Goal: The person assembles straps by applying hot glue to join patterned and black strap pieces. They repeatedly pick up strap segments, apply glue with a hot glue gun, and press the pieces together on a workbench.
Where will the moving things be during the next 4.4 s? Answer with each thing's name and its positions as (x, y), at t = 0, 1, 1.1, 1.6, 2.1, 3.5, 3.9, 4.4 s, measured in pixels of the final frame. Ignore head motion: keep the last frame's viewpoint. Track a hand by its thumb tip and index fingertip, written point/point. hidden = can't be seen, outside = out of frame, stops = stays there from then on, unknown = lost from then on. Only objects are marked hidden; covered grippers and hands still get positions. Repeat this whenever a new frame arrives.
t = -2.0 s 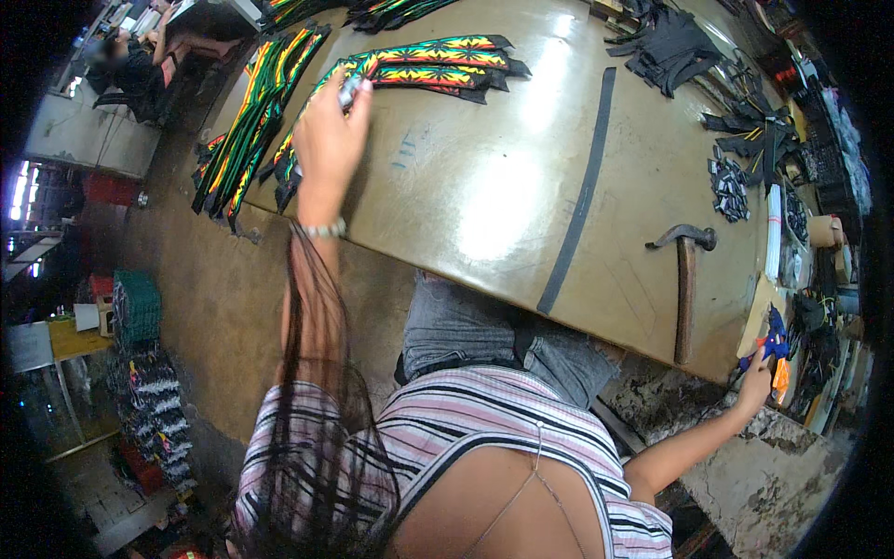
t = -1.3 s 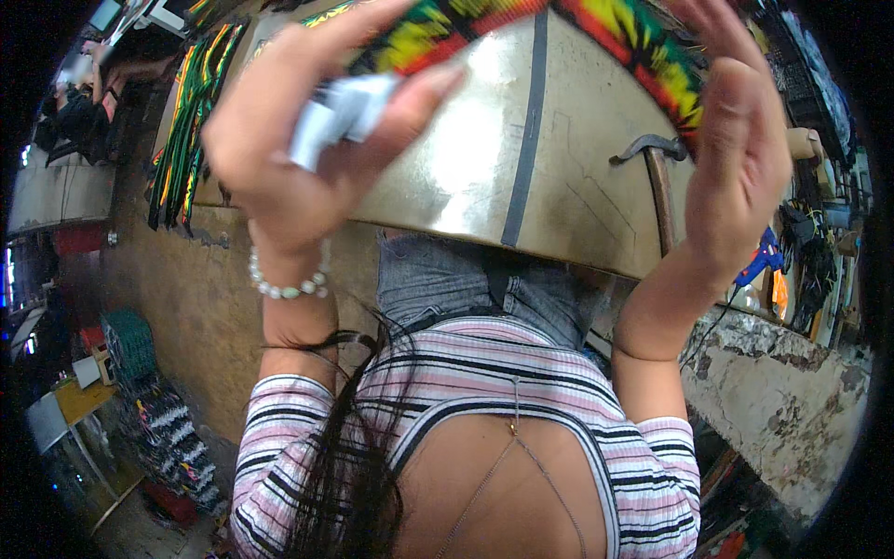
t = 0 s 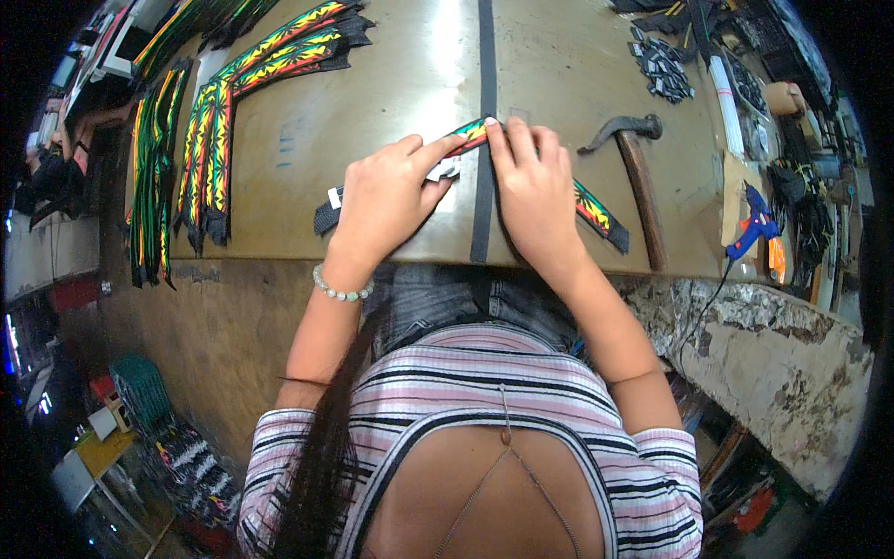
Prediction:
blue hot glue gun: (756, 222) (611, 145) (592, 136) (584, 155) (753, 180) (755, 229) stops
V-shaped leaf-patterned strap: (487, 129) (497, 151) (498, 150) (501, 150) (496, 149) (496, 150) (496, 151) (497, 160)
bunch of white labels: (443, 170) (470, 171) (471, 172) (472, 171) (467, 172) (464, 172) (463, 173) (467, 186)
left hand: (448, 171)/(456, 144) (473, 178)/(480, 147) (474, 178)/(479, 146) (474, 176)/(480, 143) (466, 178)/(477, 145) (464, 174)/(476, 142) (467, 173)/(475, 143) (467, 190)/(476, 156)
right hand: (505, 162)/(490, 124) (605, 162)/(622, 131) (576, 155)/(596, 126) (567, 174)/(586, 143) (743, 179)/(746, 182) (673, 86)/(681, 91) (667, 99)/(674, 98) (679, 128)/(677, 115)

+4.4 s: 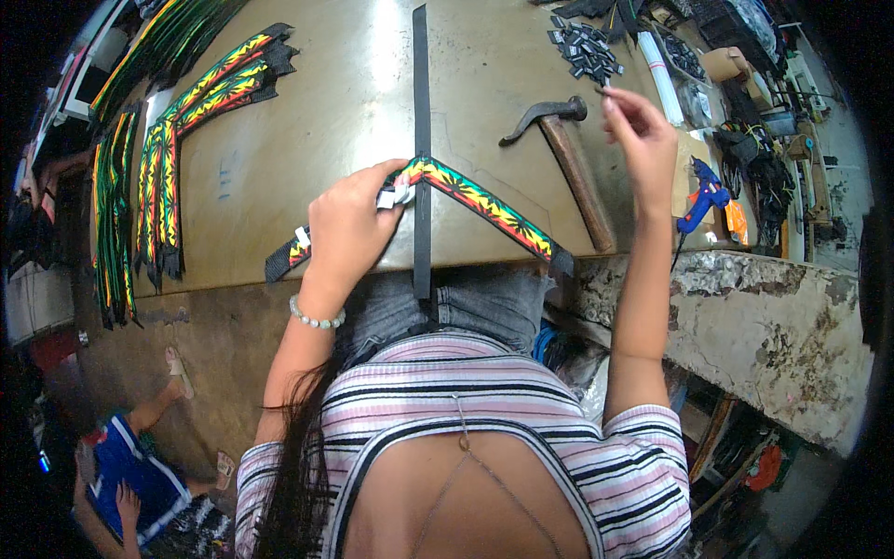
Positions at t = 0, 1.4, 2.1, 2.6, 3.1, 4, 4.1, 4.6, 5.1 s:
wooden-handled hammer: (566, 158) (566, 158) (566, 158) (566, 158) (566, 158) (573, 150) (582, 142) (481, 230) (593, 139)
V-shaped leaf-patterned strap: (422, 166) (426, 204) (426, 204) (428, 200) (434, 204) (425, 205) (423, 203) (415, 204) (469, 120)
black webbing strip: (422, 147) (422, 147) (422, 147) (430, 202) (428, 180) (421, 176) (420, 173) (417, 161) (444, 87)
bunch of white labels: (395, 196) (395, 263) (411, 243) (404, 201) (407, 205) (407, 238) (388, 236) (389, 234) (425, 162)
small black tag: (602, 89) (436, 208) (433, 209) (435, 206) (437, 203) (437, 203) (437, 203) hidden hidden
left hand: (396, 199)/(400, 165) (402, 241)/(404, 224) (407, 243)/(418, 218) (425, 216)/(406, 193) (432, 217)/(409, 192) (409, 226)/(413, 195) (392, 232)/(392, 208) (393, 239)/(388, 213) (439, 182)/(431, 170)
right hand: (605, 105)/(602, 93) (445, 211)/(446, 200) (440, 204)/(442, 190) (444, 215)/(435, 196) (426, 165)/(427, 163) (568, 158)/(595, 148) (574, 156)/(587, 161) (477, 248)/(503, 245) (520, 127)/(488, 120)

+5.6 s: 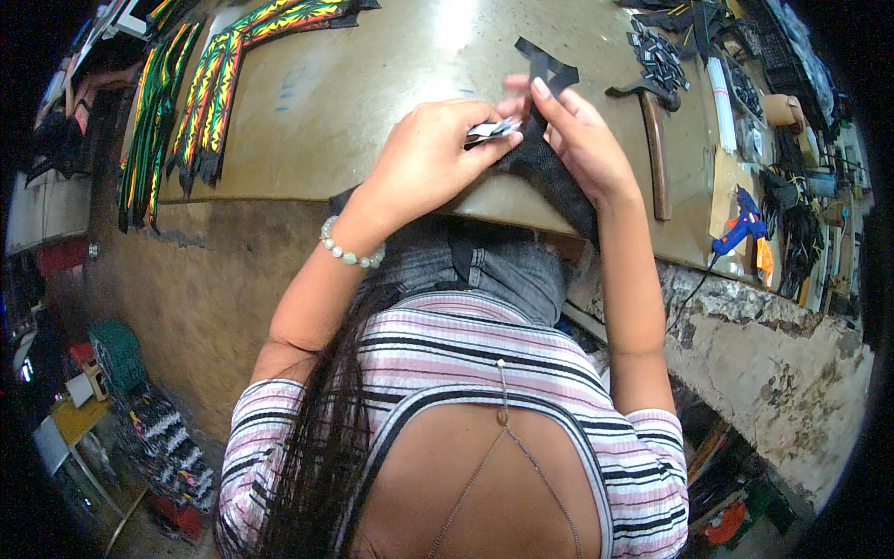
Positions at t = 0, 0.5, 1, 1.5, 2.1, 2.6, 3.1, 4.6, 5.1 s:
blue hot glue gun: (743, 224) (743, 224) (743, 224) (743, 224) (599, 122) (583, 127) (728, 166) (742, 220) (742, 220)
V-shaped leaf-patterned strap: (531, 133) (505, 119) (509, 135) (504, 127) (511, 122) stops
black webbing strip: (542, 73) (504, 133) (504, 156) (497, 157) (507, 147) stops
bunch of white labels: (490, 131) (478, 123) (494, 138) (494, 136) (472, 149) (473, 149) (399, 105) (436, 128) (433, 122)
single white printed label: hidden hidden hidden hidden hidden hidden hidden (519, 134) (549, 112)
left hand: (510, 138)/(490, 131) (487, 129)/(473, 114) (478, 144)/(506, 120) (480, 140)/(500, 113) (464, 153)/(480, 127) (465, 154)/(480, 127) (421, 87)/(449, 86) (500, 129)/(495, 134) (490, 132)/(474, 142)
right hand: (523, 97)/(508, 87) (514, 125)/(503, 98) (516, 172)/(508, 158) (672, 212)/(694, 217) (611, 124)/(614, 113) (580, 141)/(595, 128) (725, 178)/(722, 175) (535, 143)/(523, 134) (555, 128)/(543, 118)

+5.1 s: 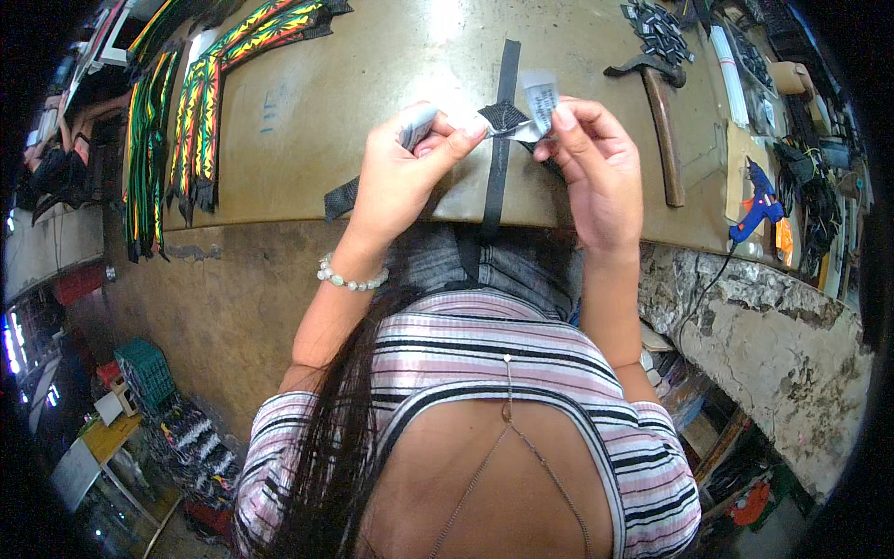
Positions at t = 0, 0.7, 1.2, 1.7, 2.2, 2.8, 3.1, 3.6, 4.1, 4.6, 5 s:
V-shaped leaf-patterned strap: (504, 113) (504, 113) (504, 113) (504, 113) (504, 113) (504, 113) (504, 113) (504, 113) (506, 134) (505, 136) (513, 141)
black webbing strip: (500, 147) (500, 147) (500, 147) (500, 147) (500, 147) (500, 147) (500, 147) (500, 147) (491, 163) (521, 131) (514, 126)
bunch of white labels: (418, 127) (403, 123) (322, 110) (448, 156) (445, 157) (446, 143) (458, 117) (462, 114) (470, 133) (478, 140) (500, 150)
single white printed label: (541, 103) (560, 222) (527, 134) (518, 161) (519, 162) (508, 152) (495, 120) (495, 120) (501, 137) stops
left hand: (479, 132)/(465, 143) (455, 106)/(430, 126) (370, 114)/(361, 118) (505, 168)/(503, 152) (505, 168)/(500, 161) (494, 153)/(485, 150) (486, 123)/(464, 125) (485, 123)/(467, 114) (486, 140)/(472, 126) (489, 145)/(483, 133) (502, 156)/(504, 123)
right hand: (549, 121)/(535, 110) (564, 225)/(550, 216) (554, 154)/(556, 145) (534, 175)/(521, 148) (531, 174)/(523, 154) (521, 150)/(517, 143) (501, 115)/(513, 117) (506, 116)/(522, 111) (495, 241)/(501, 203) (523, 118)/(519, 108) (522, 110)/(519, 104)

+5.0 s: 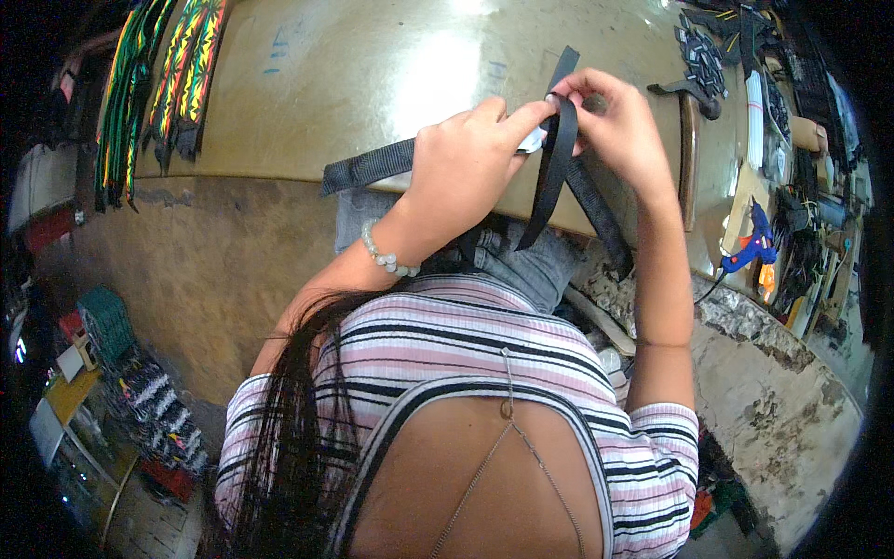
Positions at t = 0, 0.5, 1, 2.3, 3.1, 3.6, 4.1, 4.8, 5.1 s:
wooden-handled hammer: (689, 144) (692, 142) (586, 172) (668, 141) stops
black webbing strip: (563, 123) (560, 84) (564, 68) hidden hidden hidden hidden hidden hidden
bunch of white labels: (531, 140) (515, 127) (490, 102) (491, 182) (491, 159) (464, 117) (477, 175) (478, 165) (479, 198)
black webbing strip: hidden hidden hidden hidden outside (562, 33) (563, 50) (539, 39) (534, 47)
black webbing strip: hidden hidden hidden hidden outside outside (481, 1) outside outside
left hand: (532, 146)/(542, 113) (517, 131)/(541, 95) (508, 110)/(508, 86) (522, 175)/(523, 161) (524, 157)/(524, 144) (517, 127)/(504, 143) (511, 177)/(479, 179) (506, 177)/(490, 146) (496, 210)/(503, 170)
right hand: (558, 103)/(555, 95) (689, 150)/(698, 158) (580, 201)/(594, 207) outside (643, 3)/(638, 11) (508, 149)/(504, 167) outside outside (659, 96)/(656, 75)

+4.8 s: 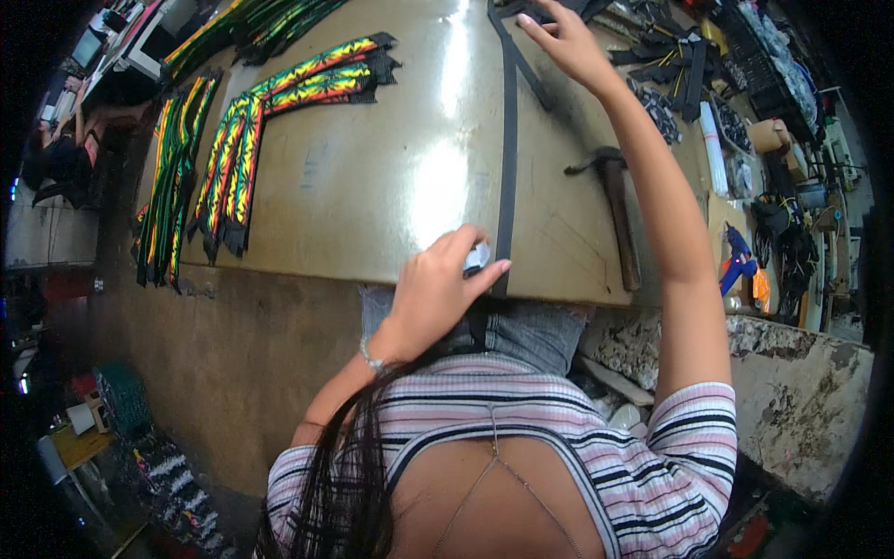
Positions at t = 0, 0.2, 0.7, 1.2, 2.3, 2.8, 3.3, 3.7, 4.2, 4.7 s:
blue hot glue gun: (738, 257) (738, 257) (743, 257) (583, 172) (746, 214) (735, 236) stops
bunch of white labels: (476, 259) (480, 286) (470, 292) (471, 293) (325, 182) (235, 114) (427, 173) (451, 176) (455, 186) (470, 193)
black webbing strip: (510, 147) (507, 155) (502, 165) (500, 164) (504, 172) stops
black webbing strip: (520, 59) (530, 79) stops
V-shaped leaf-patterned strap: (261, 109) (261, 109) (261, 109) (261, 109) (261, 109) (251, 101) (530, 127) (503, 163) (501, 174) (497, 173)
left hand: (500, 265)/(484, 242) (496, 294)/(497, 260) (488, 296)/(491, 264) (490, 301)/(490, 266) (356, 173)/(345, 173) (259, 107)/(230, 104) (474, 171)/(470, 125) (480, 185)/(470, 156) (477, 193)/(473, 164) (477, 199)/(482, 175)
right hand: (517, 24)/outside (614, 167)/(610, 148) (737, 246)/(751, 260) (578, 181)/(595, 156) (740, 203)/(752, 211) (764, 237)/(762, 243) (594, 156)/(605, 124) (515, 169)/(519, 154) (513, 182)/(516, 170) (509, 201)/(504, 167)

